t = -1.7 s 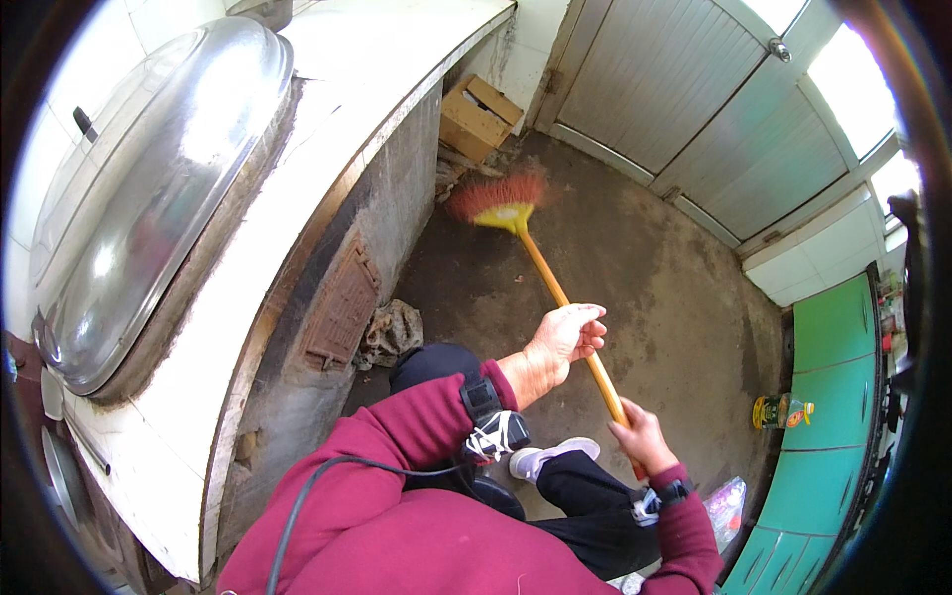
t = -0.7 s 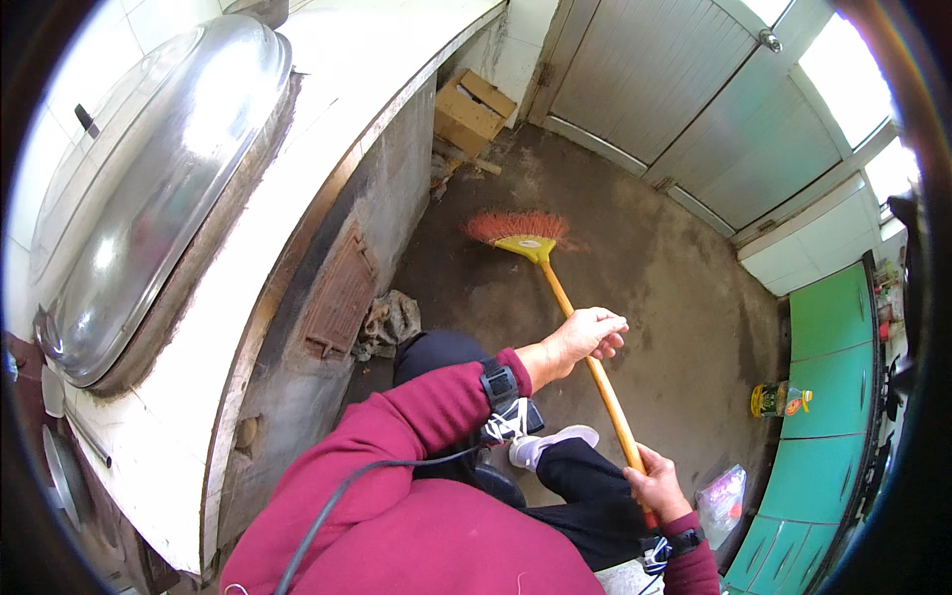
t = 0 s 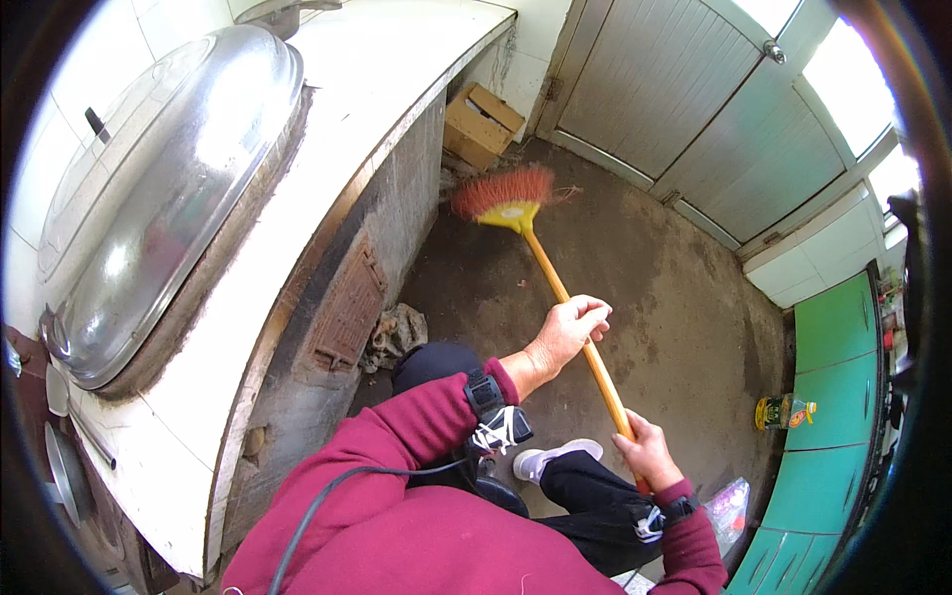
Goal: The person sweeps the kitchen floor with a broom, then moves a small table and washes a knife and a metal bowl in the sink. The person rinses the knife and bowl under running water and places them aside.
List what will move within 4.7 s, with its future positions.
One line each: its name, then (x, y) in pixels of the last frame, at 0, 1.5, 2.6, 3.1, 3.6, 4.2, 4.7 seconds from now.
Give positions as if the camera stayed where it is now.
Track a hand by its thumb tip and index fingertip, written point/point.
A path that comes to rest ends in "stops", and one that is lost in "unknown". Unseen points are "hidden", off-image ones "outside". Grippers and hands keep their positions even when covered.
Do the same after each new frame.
broom with red bristles: (540, 256) (496, 154) (492, 121) stops
left hand: (604, 314)/(608, 312) (490, 81)/(476, 79) (518, 170)/(512, 164) (640, 370)/(627, 382) (588, 346)/(585, 342) (558, 354)/(548, 373) (558, 213)/(547, 219)
right hand: (615, 437)/(619, 413) (641, 437)/(636, 424) (630, 439)/(635, 418) (649, 414)/(632, 419) (660, 407)/(654, 403) (635, 391)/(620, 397) (697, 485)/(688, 482)

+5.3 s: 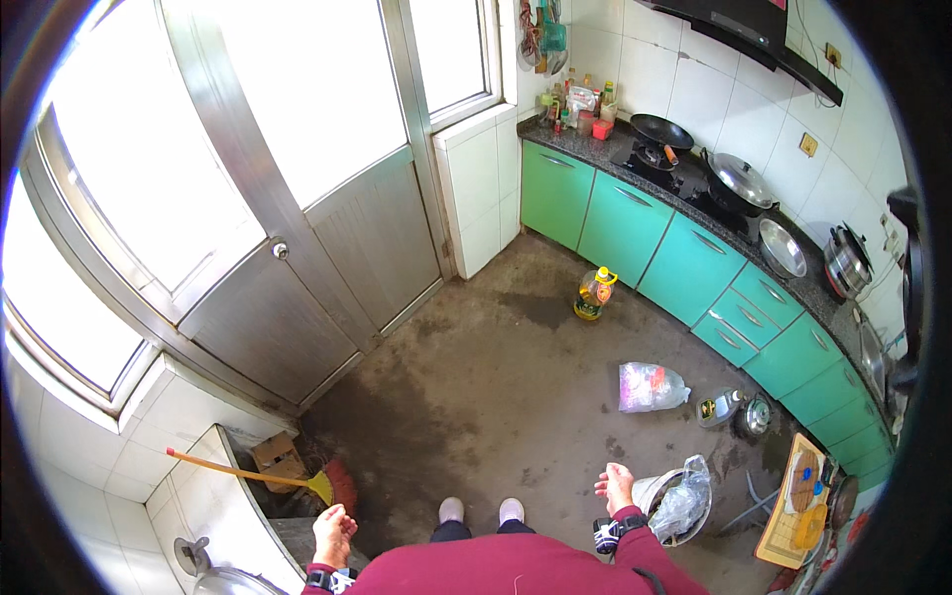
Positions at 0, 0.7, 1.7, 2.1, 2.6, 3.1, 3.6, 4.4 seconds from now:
left hand: (340, 509)/(340, 507) (404, 411)/(399, 425) (621, 405)/(621, 398) (670, 398)/(669, 400) (720, 505)/(721, 501) (745, 519)/(742, 513) (783, 526)/(780, 528) (800, 508)/(797, 507)
right hand: (610, 466)/(607, 465) (644, 564)/(639, 566) outside outside outside outside outside outside

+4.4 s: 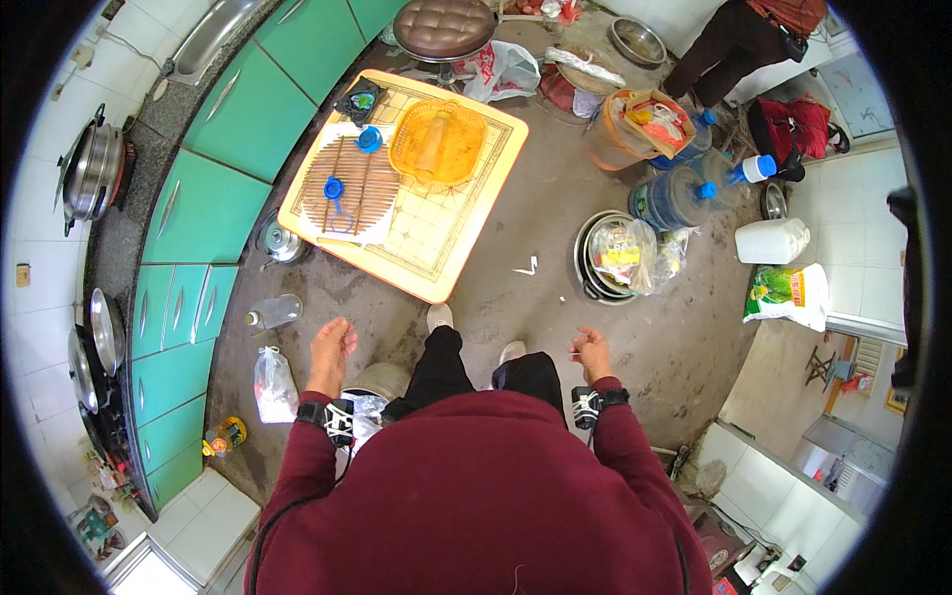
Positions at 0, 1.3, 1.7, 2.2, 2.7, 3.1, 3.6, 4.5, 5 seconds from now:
white scrap of litter: (528, 269) (530, 278) (505, 285) hidden hidden hidden hidden hidden hidden
left hand: (343, 324)/(343, 321) (423, 394)/(424, 397) (434, 372)/(436, 375) (446, 365)/(451, 361) (382, 428)/(373, 436) (404, 283)/(402, 281) (399, 280)/(399, 278) (404, 291)/(404, 290) (370, 352)/(368, 349)
right hand: (575, 339)/(579, 329) (526, 288)/(530, 283) (511, 297)/(508, 296) (461, 376)/(446, 372) (502, 254)/(504, 253) (490, 195)/(485, 197) (489, 193)/(486, 194) (495, 203)/(493, 204) (571, 241)/(568, 249)

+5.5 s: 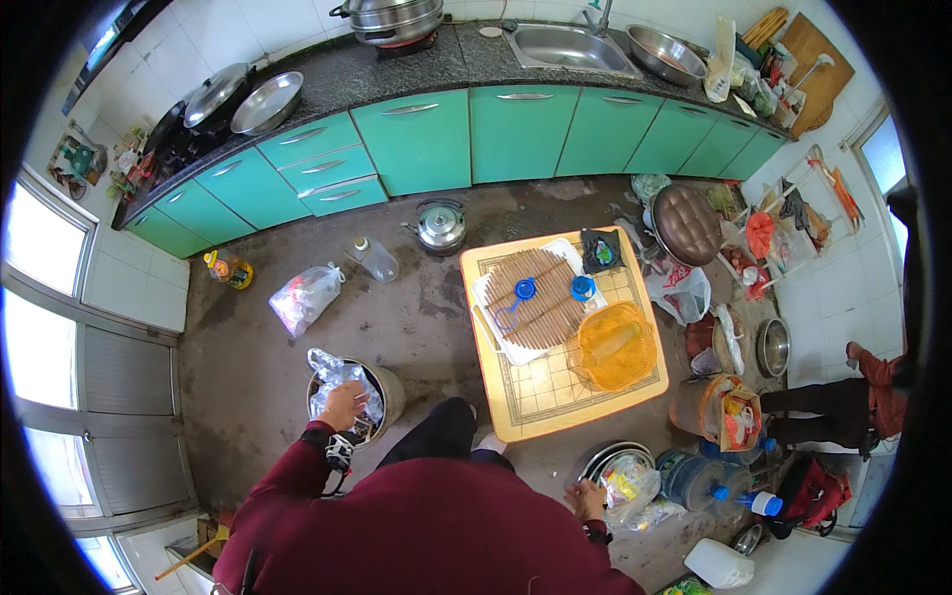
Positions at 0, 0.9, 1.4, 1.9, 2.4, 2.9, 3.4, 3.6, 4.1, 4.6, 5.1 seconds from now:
chrome faucet with blue nozzle: (602, 15) (602, 15) (602, 15) (602, 15) (602, 15) (602, 15) (602, 15) (602, 15) (601, 4) outside outside
left hand: (358, 386)/(361, 382) (337, 283)/(340, 275) (316, 196)/(325, 204) (336, 136)/(342, 147) (463, 47)/(471, 57) (495, 30)/(503, 40) (486, 25)/(493, 35) (494, 29)/(500, 40) (521, 28)/(526, 36) (555, 27)/(563, 35) (582, 17)/(590, 27)
right hand: (584, 482)/(581, 482) (570, 420)/(569, 423) (558, 330)/(556, 337) (555, 275)/(554, 282) (625, 198)/(614, 208) (628, 68)/(623, 76) (600, 37)/(602, 38) (599, 27)/(601, 24) (588, 24)/(584, 21) (591, 33)/(584, 31) (585, 31)/(574, 37)

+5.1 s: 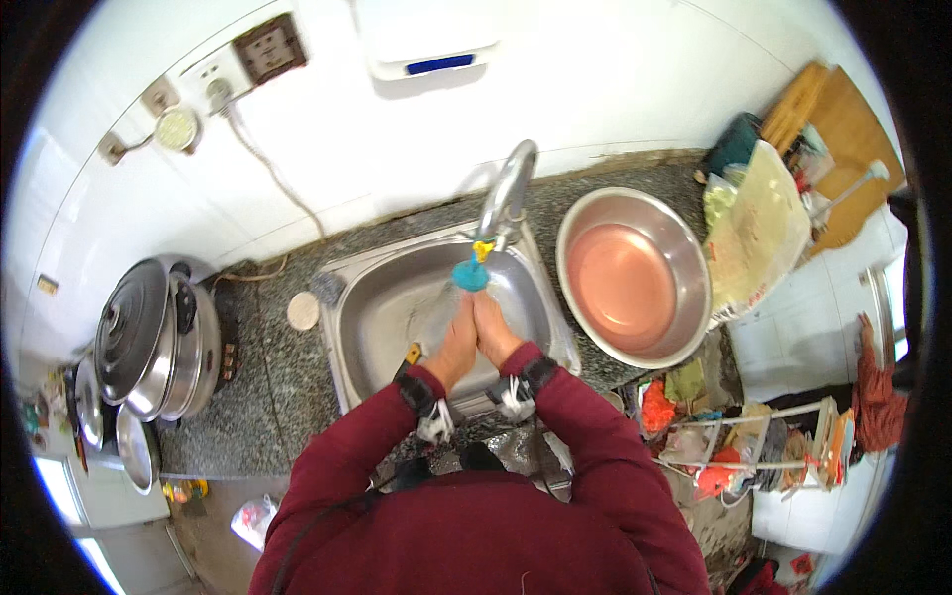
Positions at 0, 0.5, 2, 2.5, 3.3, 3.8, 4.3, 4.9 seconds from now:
cleaver with yellow and black handle: (424, 338) (424, 338) (444, 334) (456, 329) (385, 373) (428, 343) (426, 333) (423, 328)
steel wool scrubber: (327, 286) (327, 286) (327, 286) (327, 286) (328, 286) (457, 347) (435, 346) (445, 337)
left hand: (456, 287)/(477, 289) (462, 294)/(482, 298) (419, 380)/(410, 381) (442, 378)/(428, 372) (412, 391)/(414, 389) (412, 388)/(411, 387) (407, 396)/(406, 387) (407, 384)/(404, 381)
right hand: (470, 284)/(453, 289) (463, 296)/(451, 299) (504, 362)/(502, 354) (514, 371)/(511, 365) (341, 301)/(334, 286) (457, 351)/(463, 343) (459, 349)/(448, 341) (465, 345)/(456, 335)

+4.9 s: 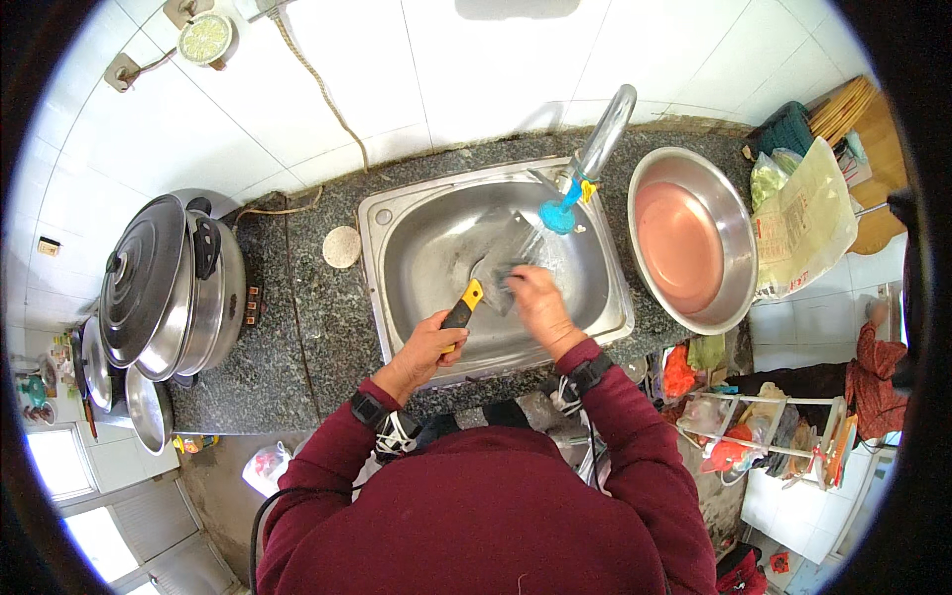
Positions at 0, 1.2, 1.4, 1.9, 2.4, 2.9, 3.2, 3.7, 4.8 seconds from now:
cleaver with yellow and black handle: (489, 271) (519, 252) (516, 256) (528, 254) (517, 265) (514, 265) (519, 268) (548, 277) (527, 293)
steel wool scrubber: (506, 281) (525, 274) (518, 269) (553, 290) (515, 277) (515, 278) (529, 279) (537, 269) (525, 276)
left hand: (466, 332)/(461, 328) (499, 250)/(505, 251) (493, 246)/(508, 255) (511, 276)/(510, 268) (514, 292)/(506, 251) (512, 290)/(504, 251) (516, 291)/(507, 262) (526, 319)/(524, 316) (505, 348)/(509, 340)
right hand: (524, 292)/(517, 280) (521, 275)/(522, 261) (520, 271)/(519, 258) (559, 289)/(562, 280) (532, 284)/(533, 270) (527, 277)/(523, 267) (534, 280)/(530, 269) (551, 278)/(545, 264) (544, 291)/(532, 277)

